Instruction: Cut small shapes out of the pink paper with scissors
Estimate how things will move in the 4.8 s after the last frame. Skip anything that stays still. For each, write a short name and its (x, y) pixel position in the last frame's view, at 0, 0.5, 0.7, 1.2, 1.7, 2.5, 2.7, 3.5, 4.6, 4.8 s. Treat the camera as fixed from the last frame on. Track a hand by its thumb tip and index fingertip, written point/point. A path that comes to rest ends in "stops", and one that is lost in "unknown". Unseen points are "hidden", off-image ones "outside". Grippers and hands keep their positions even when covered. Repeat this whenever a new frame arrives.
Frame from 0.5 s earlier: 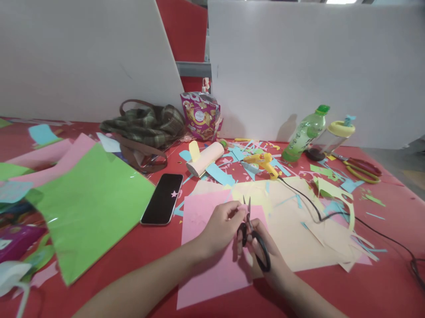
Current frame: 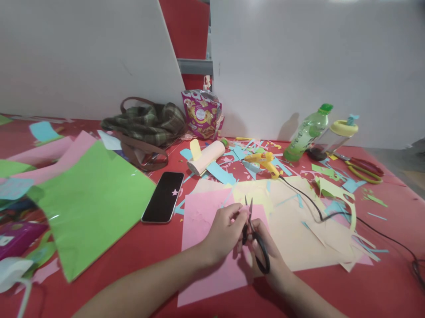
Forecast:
black-handled scissors: (250, 226) (252, 227) (252, 227) (251, 226) (253, 228) (250, 228) (254, 224) (267, 216) (254, 210) (244, 213)
small pink paper piece: (248, 209) (249, 211) (249, 212) (249, 211) (250, 214) (248, 211) (247, 212) (249, 224) (238, 200) (230, 191)
right hand: (231, 239)/(227, 242) (234, 240)/(227, 240) (233, 239)/(227, 240) (233, 241)/(227, 242) (235, 240)/(225, 236) (228, 237)/(228, 241) (231, 232)/(234, 233) (229, 227)/(241, 220) (221, 218)/(232, 217) (218, 227)/(222, 225)

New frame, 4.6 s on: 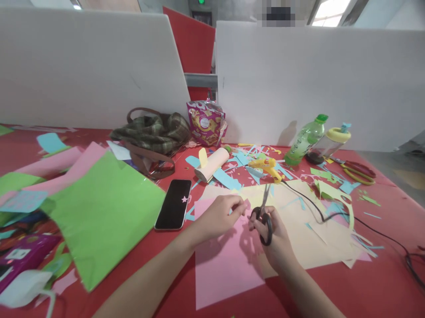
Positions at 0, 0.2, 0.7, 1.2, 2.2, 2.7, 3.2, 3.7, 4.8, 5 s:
black-handled scissors: (262, 213) (253, 217) (245, 222) (245, 221) (245, 223) (244, 224) (244, 224) (244, 224) (246, 224) (247, 221)
small pink paper piece: (247, 205) (240, 196) (241, 200) (242, 202) (241, 204) (240, 203) (238, 204) (238, 204) (240, 204) (242, 204)
left hand: (224, 204)/(220, 219) (219, 198)/(215, 213) (221, 202)/(216, 218) (222, 204)/(218, 219) (221, 204)/(218, 219) (220, 205)/(213, 221) (220, 206)/(206, 220) (219, 208)/(205, 220) (221, 207)/(216, 223) (222, 207)/(219, 224)
right hand: (232, 222)/(242, 220) (231, 230)/(233, 229) (230, 240)/(227, 236) (231, 239)/(227, 236) (232, 238)/(228, 237) (231, 241)/(228, 237) (230, 241)/(228, 239) (230, 241)/(228, 239) (230, 240)/(229, 238) (233, 236)/(230, 235)

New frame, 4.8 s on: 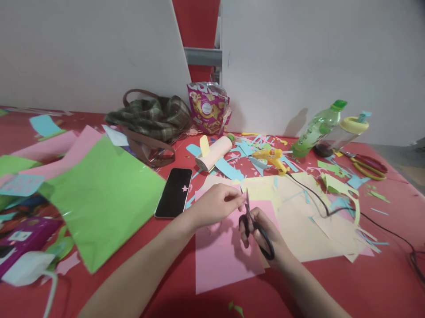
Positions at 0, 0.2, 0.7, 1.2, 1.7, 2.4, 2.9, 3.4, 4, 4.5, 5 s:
black-handled scissors: (250, 217) (252, 215) (255, 213) (252, 218) (252, 217) (257, 214) (257, 216) (256, 218) (255, 219) (263, 209) (268, 210)
small pink paper piece: (244, 197) (247, 197) (251, 198) (248, 202) (248, 199) (253, 201) (253, 201) (253, 202) (252, 200) (254, 209) (253, 220)
left hand: (224, 199)/(218, 215) (225, 199)/(222, 216) (229, 200)/(226, 218) (224, 203)/(216, 217) (224, 201)/(216, 216) (233, 201)/(230, 221) (232, 203)/(227, 225) (229, 205)/(226, 224) (229, 203)/(223, 222) (231, 208)/(223, 223) (233, 222)/(216, 232)
right hand: (233, 233)/(231, 230) (236, 230)/(232, 228) (242, 228)/(235, 229) (238, 232)/(234, 232) (237, 233)/(233, 232) (242, 227)/(235, 228) (238, 229)/(233, 228) (233, 229)/(231, 228) (231, 227)/(232, 230) (236, 217)/(241, 218) (229, 225)/(242, 217)

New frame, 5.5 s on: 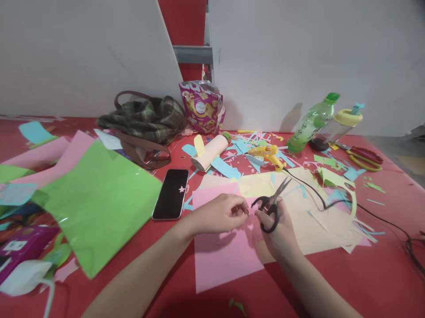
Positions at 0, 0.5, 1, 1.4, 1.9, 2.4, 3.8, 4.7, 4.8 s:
black-handled scissors: (272, 201) (273, 201) (274, 203) (271, 202) (276, 202) (272, 201) (272, 202) (249, 212) (246, 213)
small pink paper piece: (252, 210) (254, 210) (255, 210) (254, 210) (249, 204) (255, 210) (254, 212) (234, 185) (235, 186)
left hand: (222, 217)/(226, 221) (232, 212)/(228, 223) (233, 211)/(229, 222) (231, 209)/(229, 220) (225, 205)/(227, 214) (235, 211)/(230, 222) (231, 215)/(227, 224) (212, 185)/(209, 198) (213, 186)/(211, 199)
right hand: (234, 211)/(247, 207) (235, 211)/(248, 208) (236, 210)/(250, 208) (233, 212)/(247, 208) (237, 210)/(252, 207) (235, 210)/(247, 207) (234, 212)/(247, 208) (228, 227)/(230, 222) (230, 230)/(228, 225)

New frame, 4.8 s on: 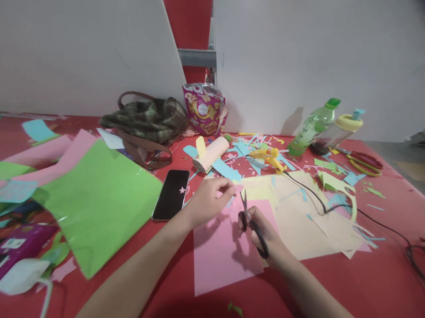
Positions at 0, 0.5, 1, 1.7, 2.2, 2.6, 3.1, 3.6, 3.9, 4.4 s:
small pink paper piece: (236, 189) (241, 198) (241, 198) (241, 199) (241, 199) (240, 198) (239, 198) (240, 198) (240, 197) (245, 199)
left hand: (214, 188)/(212, 201) (218, 196)/(214, 210) (219, 197)/(215, 210) (218, 198)/(214, 211) (218, 199)/(212, 211) (217, 199)/(211, 212) (216, 198)/(213, 210) (217, 199)/(215, 211) (218, 199)/(216, 212) (221, 201)/(220, 214)
right hand: (230, 233)/(229, 228) (235, 237)/(228, 231) (235, 237)/(227, 231) (238, 239)/(228, 232) (236, 238)/(228, 232) (231, 233)/(228, 233) (229, 233)/(228, 233) (230, 234)/(228, 232) (230, 232)/(228, 230) (232, 228)/(231, 227)

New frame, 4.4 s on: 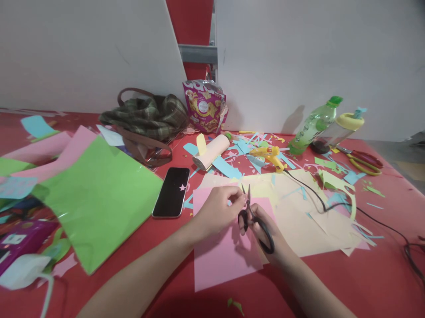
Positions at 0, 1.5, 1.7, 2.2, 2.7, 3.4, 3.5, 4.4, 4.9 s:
black-handled scissors: (250, 210) (251, 210) (251, 210) (251, 213) (249, 214) (248, 213) (249, 212) (268, 202) (266, 206)
small pink paper piece: (246, 197) (247, 197) (247, 198) (248, 199) (247, 199) (247, 197) (246, 197) (251, 211) (250, 216)
left hand: (221, 198)/(221, 211) (225, 200)/(224, 214) (225, 200)/(223, 214) (225, 201)/(223, 216) (226, 201)/(222, 216) (223, 199)/(219, 212) (222, 199)/(217, 212) (225, 212)/(224, 222) (224, 218)/(220, 226)
right hand: (232, 225)/(231, 225) (237, 224)/(230, 226) (234, 222)/(230, 227) (232, 223)/(228, 226) (229, 222)/(229, 227) (227, 222)/(230, 226) (226, 222)/(231, 226) (230, 213)/(243, 209) (228, 216)/(240, 210)

